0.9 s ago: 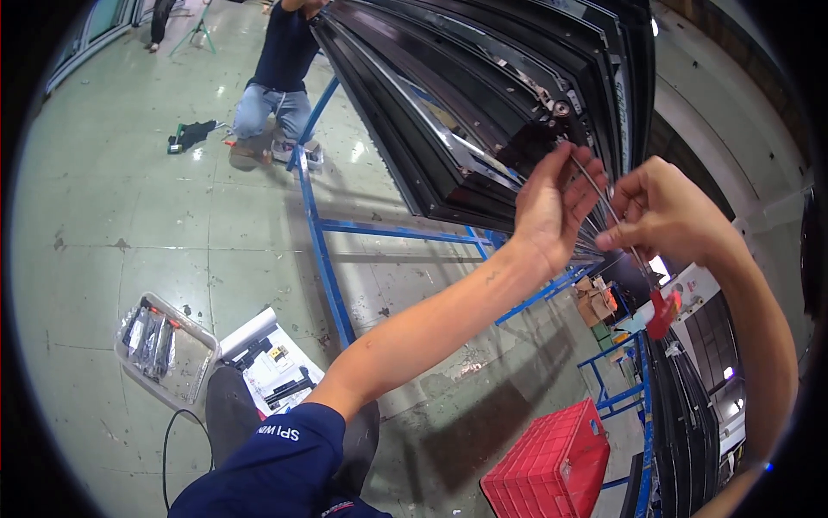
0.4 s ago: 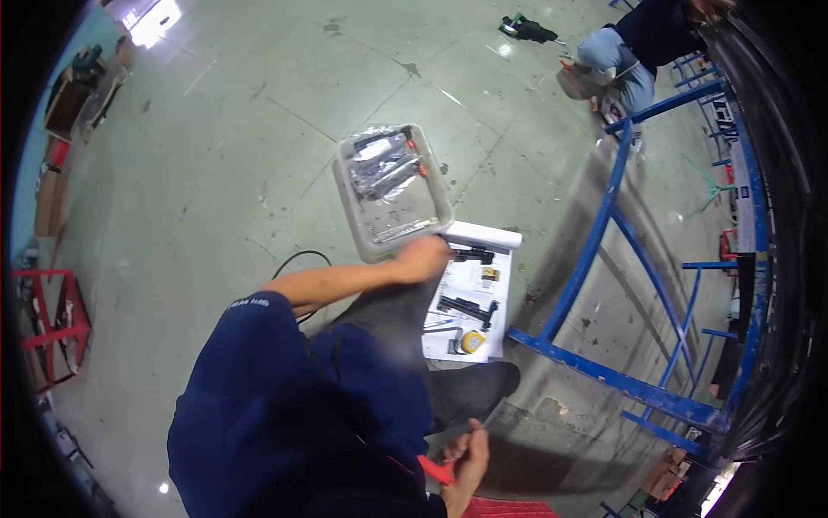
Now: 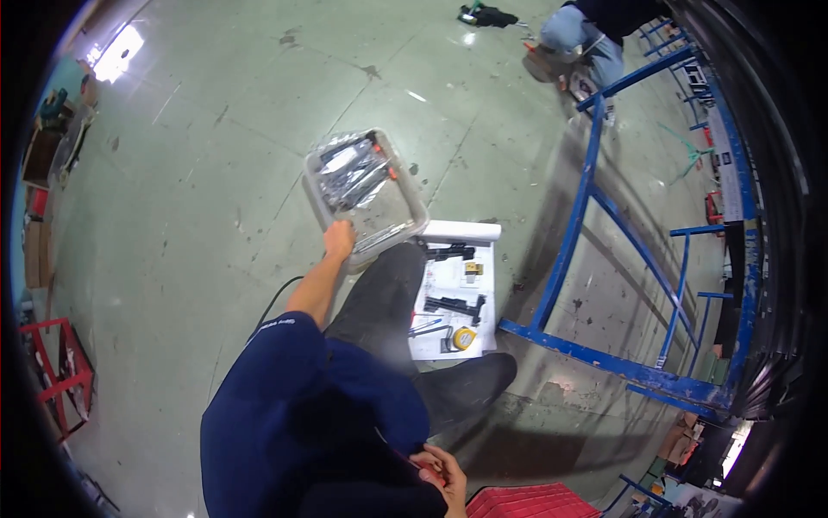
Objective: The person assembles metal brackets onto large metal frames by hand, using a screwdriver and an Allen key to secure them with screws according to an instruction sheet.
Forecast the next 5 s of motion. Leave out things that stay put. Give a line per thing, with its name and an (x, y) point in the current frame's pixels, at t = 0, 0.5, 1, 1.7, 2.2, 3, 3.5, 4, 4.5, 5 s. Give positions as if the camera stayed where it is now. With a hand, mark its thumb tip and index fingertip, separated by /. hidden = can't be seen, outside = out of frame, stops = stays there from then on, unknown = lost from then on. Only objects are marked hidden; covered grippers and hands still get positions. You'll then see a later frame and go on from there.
red T-handle Allen key: (530, 495) (666, 517) hidden hidden hidden hidden hidden hidden hidden hidden
left hand: (353, 232)/(348, 223) (618, 439)/(660, 404) unknown
right hand: (418, 467)/(420, 449) outside unknown

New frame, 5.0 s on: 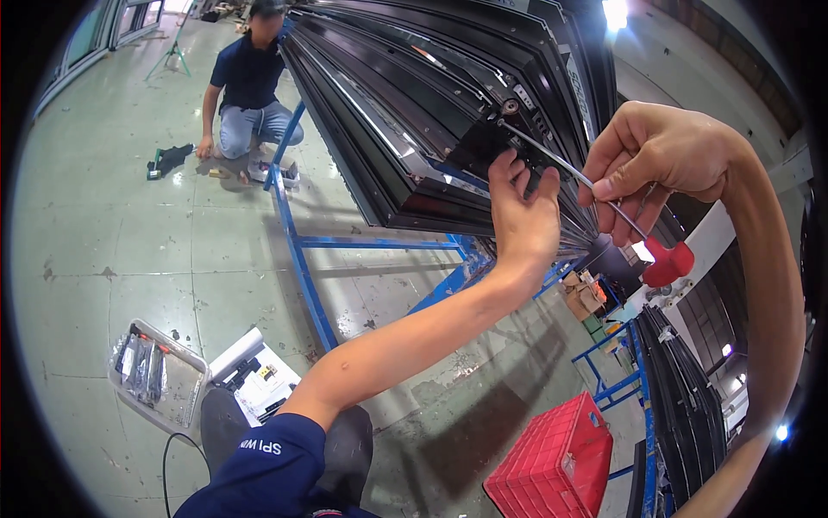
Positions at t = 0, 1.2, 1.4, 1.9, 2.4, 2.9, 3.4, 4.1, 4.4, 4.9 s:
red T-handle Allen key: (627, 220) (621, 230) (606, 231) (620, 219) (617, 229) (614, 250) (609, 228) (656, 204) (631, 210) (628, 222)
black metal bracket with roller: (494, 145) (502, 137) (497, 136) (496, 137) (499, 135) (501, 137) (505, 137) (520, 139) (507, 137) (512, 138)
small silver screw: (501, 123) (512, 121) (506, 120) (506, 118) (512, 119) (513, 122) (513, 122) (528, 121) (515, 120) (517, 119)
left hand: (555, 172)/(516, 155) (553, 138)/(542, 140) (553, 139)/(542, 143) (557, 143)/(542, 137) stops
right hand: (602, 195)/(600, 206) (592, 215)/(611, 214) (565, 211)/(588, 207) (568, 196)/(590, 202) (559, 178)/(570, 191) (573, 185)/(566, 198) (573, 177)/(556, 187) (565, 163)/(580, 173) (569, 176)/(588, 171) (563, 188)/(588, 173)

